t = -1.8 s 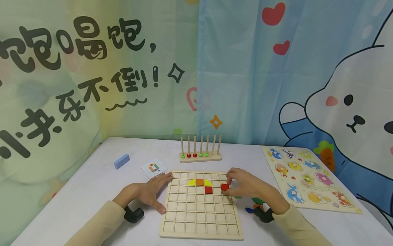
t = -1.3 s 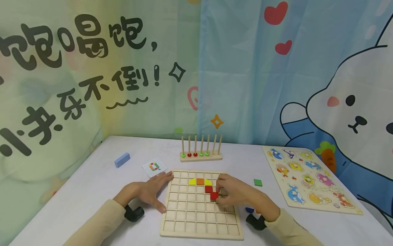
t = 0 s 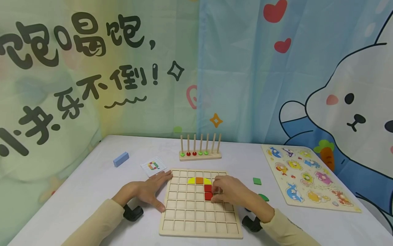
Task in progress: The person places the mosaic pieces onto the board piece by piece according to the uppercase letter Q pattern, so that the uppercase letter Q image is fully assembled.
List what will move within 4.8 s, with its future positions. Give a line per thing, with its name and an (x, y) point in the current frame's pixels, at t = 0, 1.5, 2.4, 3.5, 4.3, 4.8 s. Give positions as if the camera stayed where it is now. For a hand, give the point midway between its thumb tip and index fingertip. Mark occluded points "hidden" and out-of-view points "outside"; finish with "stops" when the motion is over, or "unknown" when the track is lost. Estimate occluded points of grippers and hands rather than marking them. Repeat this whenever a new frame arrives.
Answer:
right hand: (216, 196) (218, 198) (218, 197) (255, 176) (262, 182) (260, 181)

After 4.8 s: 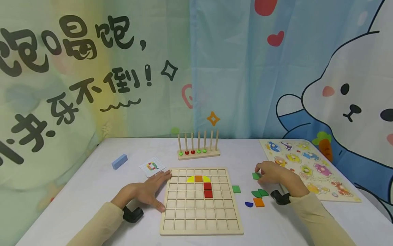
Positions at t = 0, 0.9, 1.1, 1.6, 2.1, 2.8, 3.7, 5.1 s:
green quarter-circle tile: (263, 193) (259, 183) (259, 183) (257, 185) (255, 184) (249, 182) (228, 189) (210, 203)
right hand: (259, 177) (261, 185) (258, 183) (261, 185) (257, 185) (250, 182) (230, 190) (217, 200)

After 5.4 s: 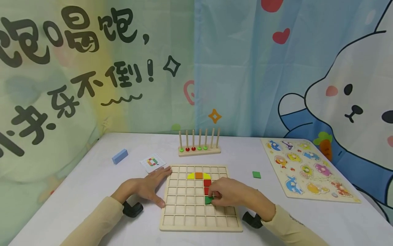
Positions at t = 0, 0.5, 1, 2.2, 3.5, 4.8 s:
green square tile: (237, 187) (237, 187) (237, 187) (237, 187) (233, 181) (190, 182)
right hand: (216, 199) (215, 198) (215, 199) (243, 185) (239, 180) (197, 181)

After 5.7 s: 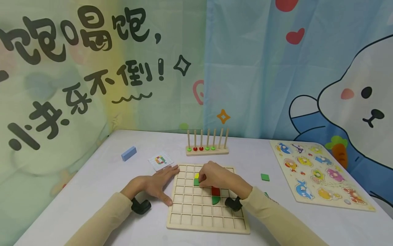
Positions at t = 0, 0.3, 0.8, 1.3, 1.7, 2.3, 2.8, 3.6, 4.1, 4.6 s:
green square tile: (265, 177) (265, 177) (265, 177) (265, 177) (266, 177) (266, 177) (264, 176) (250, 174) (237, 175) (223, 176)
right hand: (204, 183) (204, 184) (206, 182) (223, 175) (251, 169) (270, 178) (267, 176) (255, 175) (241, 176) (230, 177)

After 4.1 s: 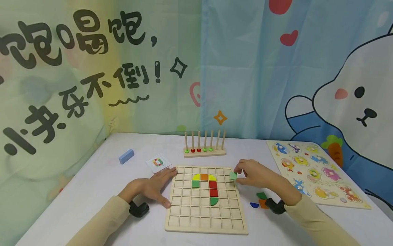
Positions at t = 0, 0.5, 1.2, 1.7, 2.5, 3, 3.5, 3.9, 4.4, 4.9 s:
green square tile: (233, 176) (220, 176) (199, 186) (195, 190) stops
right hand: (238, 177) (226, 177) (206, 186) (202, 190) (203, 193) (203, 191) (205, 188) (203, 189) (207, 193) (242, 185)

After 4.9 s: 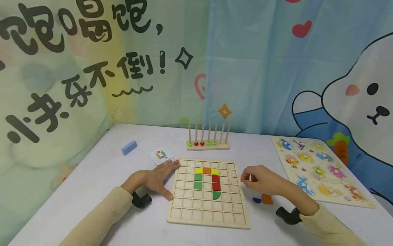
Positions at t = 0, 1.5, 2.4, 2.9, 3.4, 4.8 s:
green quarter-circle tile: hidden (259, 186) (214, 193) (198, 194) stops
right hand: (246, 181) (263, 187) (220, 193) (207, 195) (207, 195) (206, 192)

